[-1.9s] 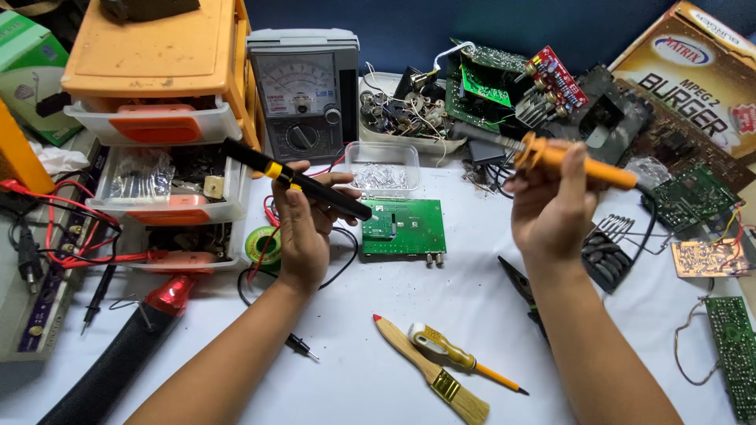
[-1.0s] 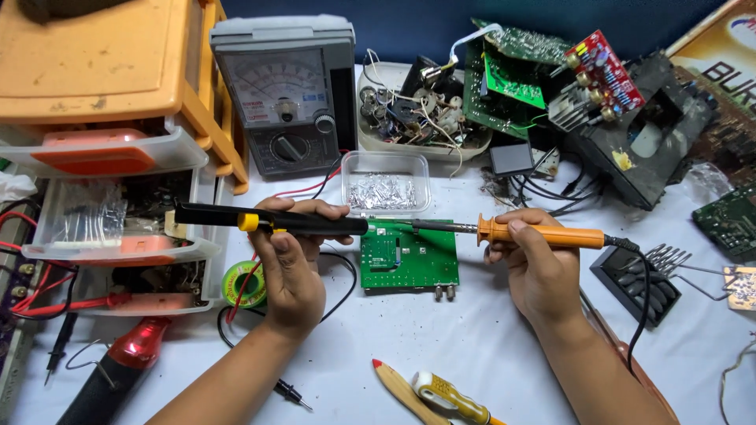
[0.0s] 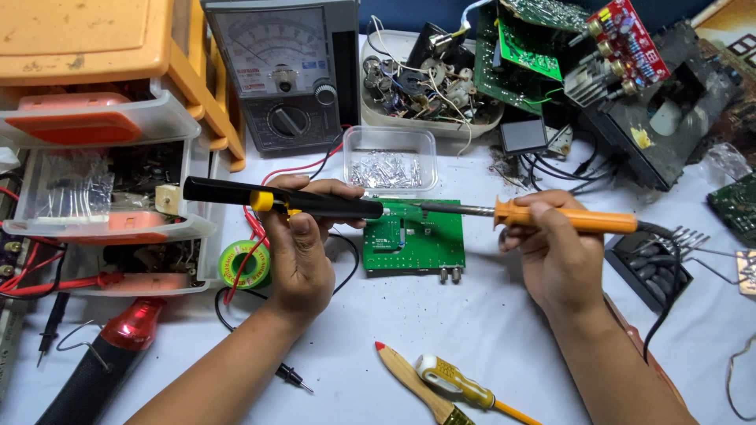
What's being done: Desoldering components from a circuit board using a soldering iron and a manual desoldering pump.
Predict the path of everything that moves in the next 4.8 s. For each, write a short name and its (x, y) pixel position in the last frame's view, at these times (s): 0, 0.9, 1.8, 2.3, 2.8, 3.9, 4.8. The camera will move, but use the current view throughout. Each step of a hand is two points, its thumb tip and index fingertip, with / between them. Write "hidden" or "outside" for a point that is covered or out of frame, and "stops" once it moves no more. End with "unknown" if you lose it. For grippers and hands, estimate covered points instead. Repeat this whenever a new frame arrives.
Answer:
black and yellow desoldering pump: (285, 201) (315, 211) (320, 209) stops
orange soldering iron: (529, 216) (540, 274) (524, 277) stops
left hand: (295, 218)/(310, 182) (330, 235)/(333, 199) (339, 229)/(339, 198) (339, 228)/(339, 196) (339, 225)/(342, 195) stops
right hand: (534, 204)/(516, 203) (535, 258)/(526, 256) (522, 264)/(515, 266) (519, 263)/(514, 269) stops

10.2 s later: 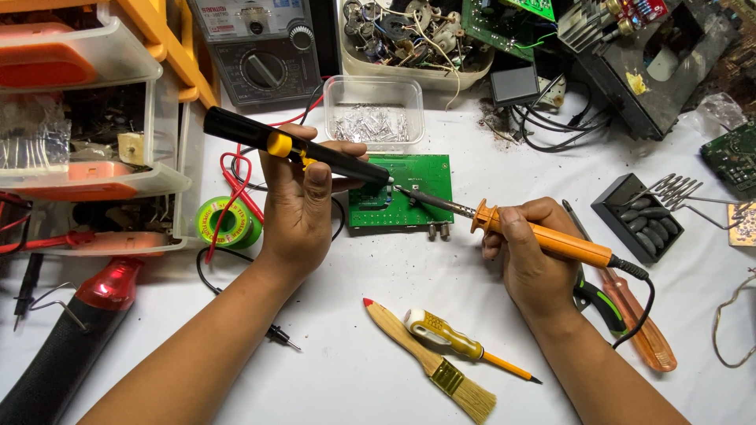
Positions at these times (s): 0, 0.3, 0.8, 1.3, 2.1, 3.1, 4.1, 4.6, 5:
left hand: (316, 168)/(317, 137) (315, 167)/(318, 136) (315, 167)/(318, 139) (315, 167)/(318, 139) (317, 170)/(317, 139) (318, 168)/(318, 138) (317, 171)/(318, 140) (319, 175)/(319, 140) (336, 175)/(328, 141)

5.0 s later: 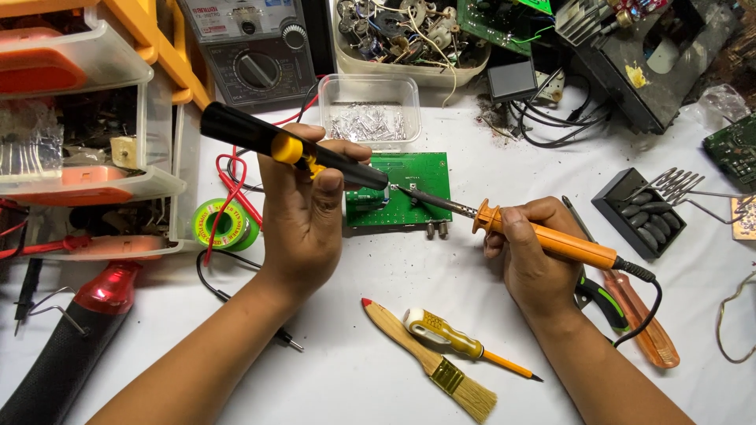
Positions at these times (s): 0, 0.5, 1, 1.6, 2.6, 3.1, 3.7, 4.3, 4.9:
black and yellow desoldering pump: (297, 150) (318, 163) (305, 158) (312, 161) (282, 161) (299, 187) (251, 36) (251, 16) (260, 27)
left hand: (328, 176)/(320, 141) (347, 185)/(339, 149) (334, 178)/(326, 147) (340, 180)/(333, 147) (128, 148)/(294, 176) (150, 160)/(304, 211) outside/(251, 41) outside outside/(255, 28)

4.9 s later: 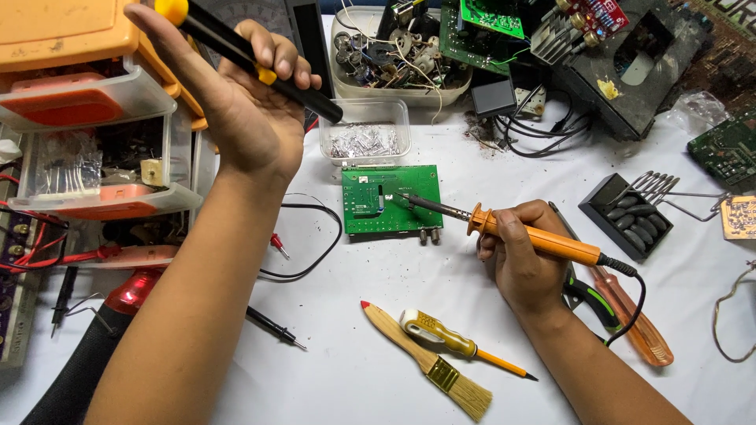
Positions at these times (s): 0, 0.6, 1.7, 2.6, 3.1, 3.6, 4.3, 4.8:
black and yellow desoldering pump: (260, 65) (265, 57) (292, 146) stops
left hand: (130, 38)/(257, 65) (254, 46)/(269, 40) (311, 153)/(308, 136) (314, 154)/(311, 142) stops

